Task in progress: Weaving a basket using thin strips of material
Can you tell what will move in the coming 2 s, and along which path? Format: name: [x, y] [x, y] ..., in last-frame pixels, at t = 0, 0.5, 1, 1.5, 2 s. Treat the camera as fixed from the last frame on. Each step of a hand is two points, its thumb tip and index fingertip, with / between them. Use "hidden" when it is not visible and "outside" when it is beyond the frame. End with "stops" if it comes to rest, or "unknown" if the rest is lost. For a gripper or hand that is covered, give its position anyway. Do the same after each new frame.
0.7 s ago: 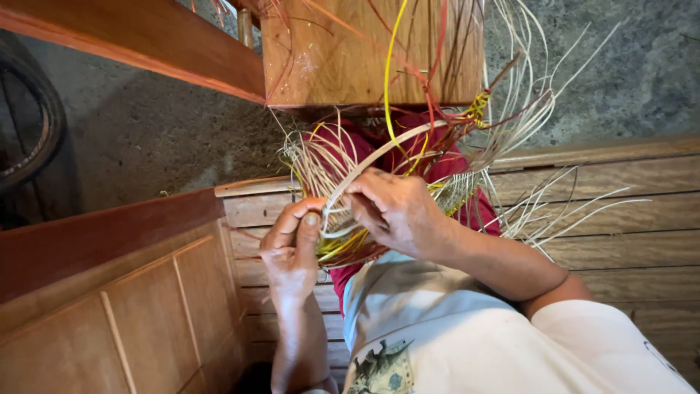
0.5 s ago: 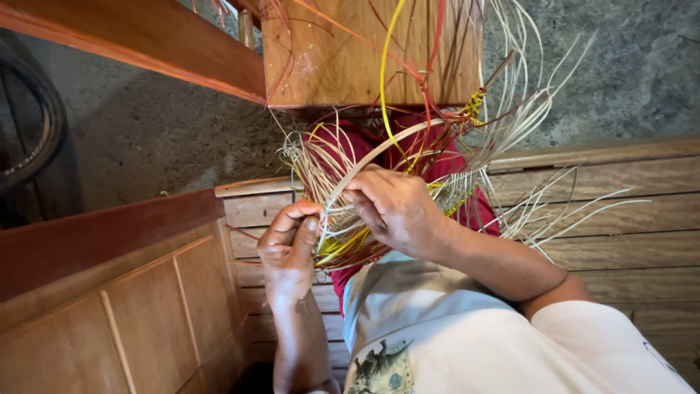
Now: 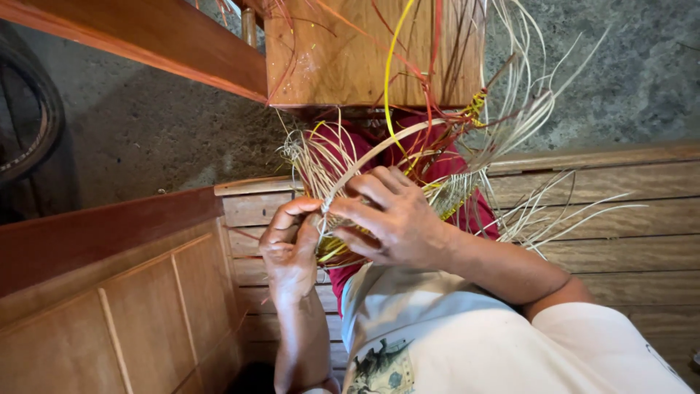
left hand: [321, 220]/[316, 207] [327, 215]/[318, 197] [328, 208]/[310, 193] [333, 211]/[327, 197] [319, 214]/[331, 200]
right hand: [337, 226]/[326, 206] [352, 232]/[357, 226] [458, 370]/[457, 371] [344, 216]/[344, 208] [324, 232]/[340, 215]

